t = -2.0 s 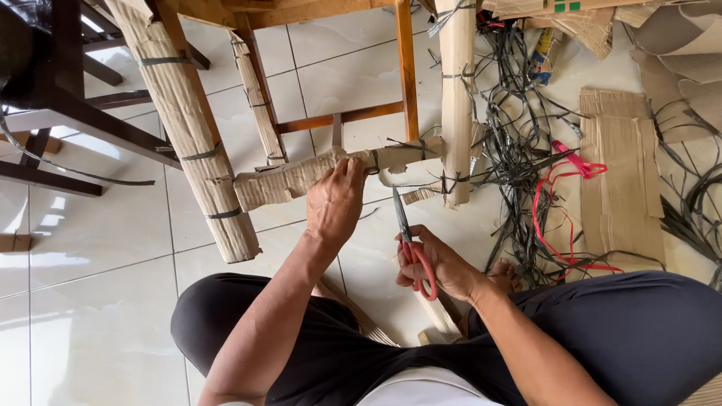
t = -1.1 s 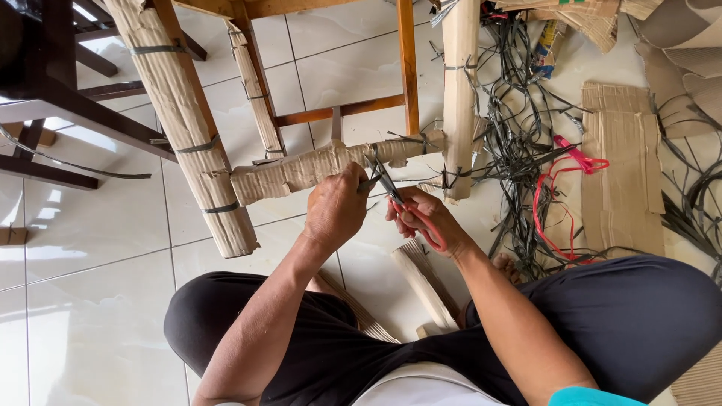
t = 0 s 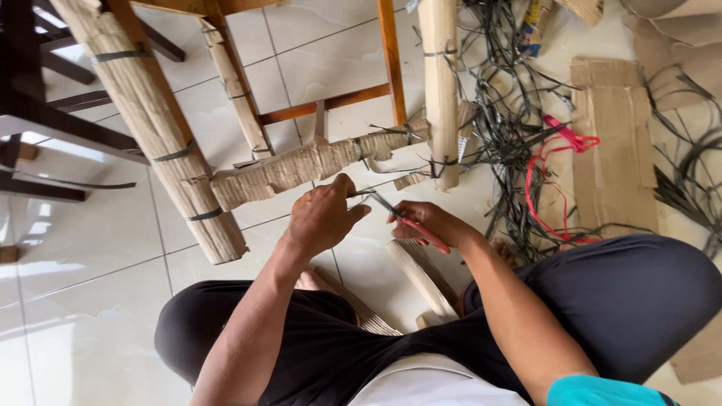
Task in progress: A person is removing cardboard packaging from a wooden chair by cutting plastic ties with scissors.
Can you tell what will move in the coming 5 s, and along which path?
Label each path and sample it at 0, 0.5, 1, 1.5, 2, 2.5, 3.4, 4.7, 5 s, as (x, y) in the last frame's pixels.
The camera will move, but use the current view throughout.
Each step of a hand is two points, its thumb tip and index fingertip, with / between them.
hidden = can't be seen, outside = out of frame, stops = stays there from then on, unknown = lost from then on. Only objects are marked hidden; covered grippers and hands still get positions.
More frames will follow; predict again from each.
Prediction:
red-handled scissors: (404, 219) (432, 234) stops
short black plastic strip: (361, 193) (330, 190) (321, 213) (341, 233) (354, 211) stops
long black plastic strip: hidden hidden hidden hidden hidden (346, 212) (349, 203) (364, 178) (432, 81)
left hand: (363, 209)/(350, 199) (342, 157)/(364, 175) (332, 167)/(364, 182) (299, 168)/(313, 187) (332, 197)/(340, 202) (344, 193)/(347, 204) (340, 186)/(357, 181) (287, 184)/(270, 152) (261, 169)/(267, 167)
right hand: (391, 234)/(392, 222) (437, 243)/(439, 229) (342, 219)/(335, 228) (365, 247)/(371, 258) (408, 174)/(428, 151) (339, 219)/(343, 222) (348, 215)/(343, 203) (377, 183)/(368, 198) (432, 110)/(423, 116)

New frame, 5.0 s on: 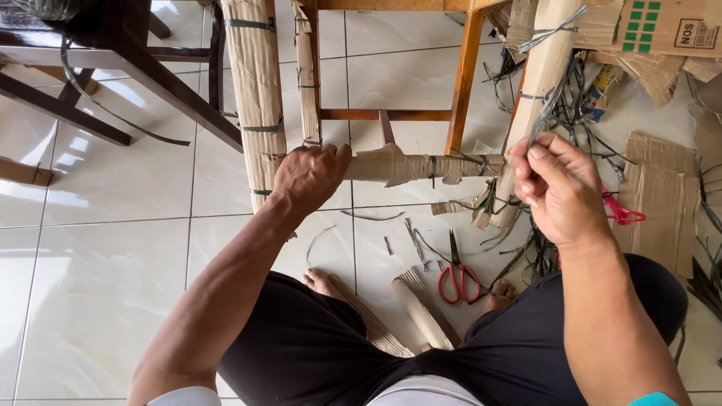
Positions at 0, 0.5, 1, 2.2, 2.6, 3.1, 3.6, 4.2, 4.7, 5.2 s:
long black plastic strip: (539, 126) (456, 146) (377, 224) (381, 218) (384, 220) (379, 217) (383, 210) (381, 185) (393, 208) (392, 204)
left hand: (326, 163)/(334, 163) (348, 201)/(349, 131) (384, 189)/(386, 154) (395, 183)/(410, 153) (395, 179)/(414, 152) (379, 183)/(379, 159) (370, 178)/(376, 160) (374, 187)/(377, 158) (378, 161)/(370, 173) (367, 170)/(376, 151)
right hand: (529, 153)/(520, 156) (447, 168)/(429, 176) (381, 220)/(375, 233) (386, 228)/(381, 245) (387, 227)/(382, 243) (385, 228)/(379, 245) (385, 220)/(377, 228) (376, 205)/(384, 171) (377, 185)/(365, 189) (378, 194)/(376, 204)

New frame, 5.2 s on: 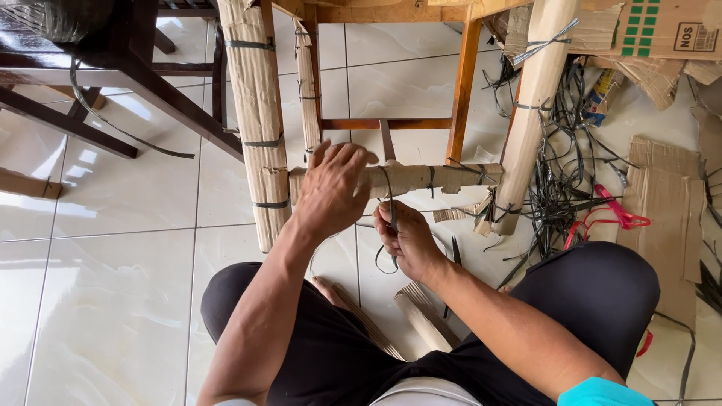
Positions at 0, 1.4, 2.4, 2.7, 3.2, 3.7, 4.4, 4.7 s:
long black plastic strip: (393, 214) (393, 211) (388, 211) (388, 213) (386, 211) (385, 207) (386, 200) (381, 201)
left hand: (367, 182)/(375, 163) (388, 203)/(387, 199) (386, 188)/(389, 189) (375, 199)/(388, 183) (373, 197)/(387, 190) (372, 200)/(385, 194) (366, 179)/(365, 183) (366, 180)/(362, 182)
right hand: (379, 204)/(377, 214) (389, 205)/(385, 208) (392, 190)/(384, 206) (386, 191)/(381, 207) (387, 192)/(383, 209) (387, 191)/(383, 210) (393, 209)/(386, 211) (388, 208)/(380, 213)

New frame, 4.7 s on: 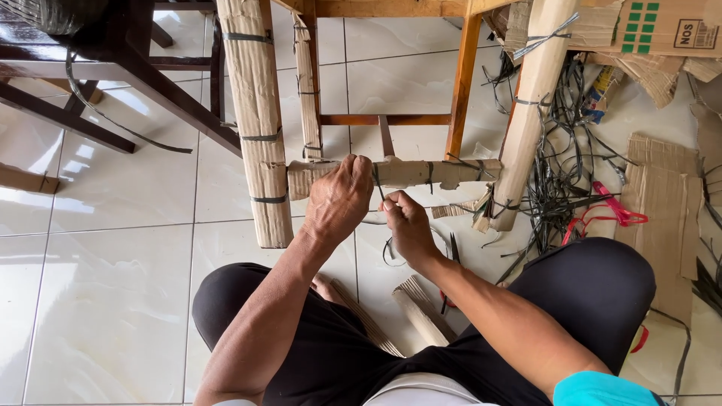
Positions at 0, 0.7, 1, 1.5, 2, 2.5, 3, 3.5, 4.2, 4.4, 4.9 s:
long black plastic strip: (381, 196) (378, 201) (383, 201) (382, 195) (377, 221) (372, 197) (373, 197) (374, 207) (378, 210) (378, 211) (378, 202)
left hand: (366, 175)/(362, 177) (377, 179)/(381, 178) (382, 191)/(381, 193) (379, 185)/(381, 183) (387, 212)/(392, 209) (375, 215)/(376, 212) (364, 209)/(368, 203) (364, 210)/(368, 203) (380, 197)/(386, 197) (379, 196)/(383, 196) (376, 197)/(378, 194)
right hand: (389, 203)/(380, 209) (378, 207)/(371, 218) (384, 203)/(380, 216) (382, 202)/(383, 206) (384, 233)/(378, 238) (381, 196)/(364, 179) (386, 192)/(373, 180) (378, 194)/(377, 190) (381, 202)/(381, 206) (387, 190)/(382, 203) (382, 193)/(382, 198)

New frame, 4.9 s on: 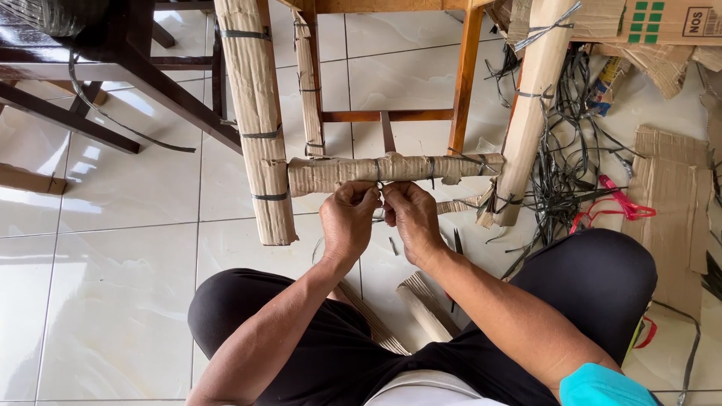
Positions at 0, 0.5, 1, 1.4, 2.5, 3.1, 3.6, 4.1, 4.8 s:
red-handled scissors: (458, 250) (458, 250) (458, 250) (458, 250) (460, 260) (424, 249) (417, 234) (413, 223) (430, 260)
long black plastic strip: (379, 197) (379, 192) (376, 189) (376, 185) (399, 207) (369, 203) (371, 209) (377, 210) (361, 230)
left hand: (376, 192)/(378, 189) (372, 194)/(357, 178) (372, 193)/(357, 180) (365, 194)/(363, 188) (379, 205)/(382, 207) (359, 208)/(359, 207) (357, 212)/(358, 212) (355, 224)/(360, 224) (359, 232)/(359, 226)
right hand: (383, 188)/(383, 193) (383, 191)/(384, 193) (381, 188)/(383, 188) (391, 171)/(394, 176) (465, 280)/(469, 268) (431, 284)/(421, 250) (405, 263)/(413, 230) (410, 243)/(418, 227) (438, 269)/(441, 261)

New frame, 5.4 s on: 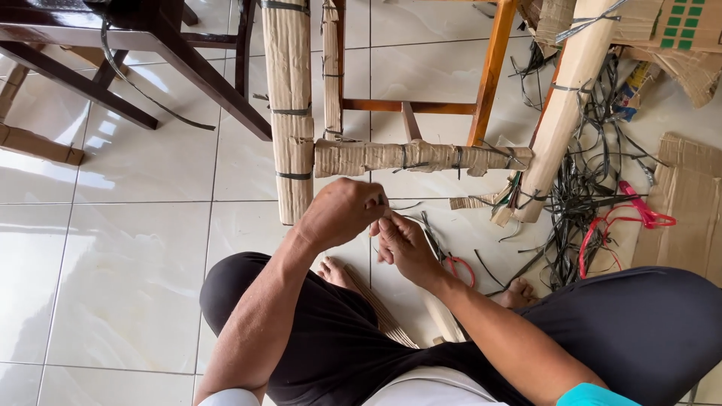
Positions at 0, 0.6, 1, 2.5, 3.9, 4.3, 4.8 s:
long black plastic strip: (384, 214) (360, 204) (341, 223) (348, 218) (342, 190) (342, 183) (341, 158)
left hand: (387, 212)/(377, 206) (353, 148)/(347, 151) (343, 164)/(350, 142) (349, 129)/(359, 99) (336, 156)/(342, 161) (342, 155)/(348, 160) (343, 158)/(343, 170)
right hand: (381, 221)/(372, 234) (361, 211)/(346, 214) (340, 176)/(338, 184) (342, 174)/(345, 187) (341, 209)/(339, 215) (341, 194)/(343, 202) (363, 161)/(347, 153)

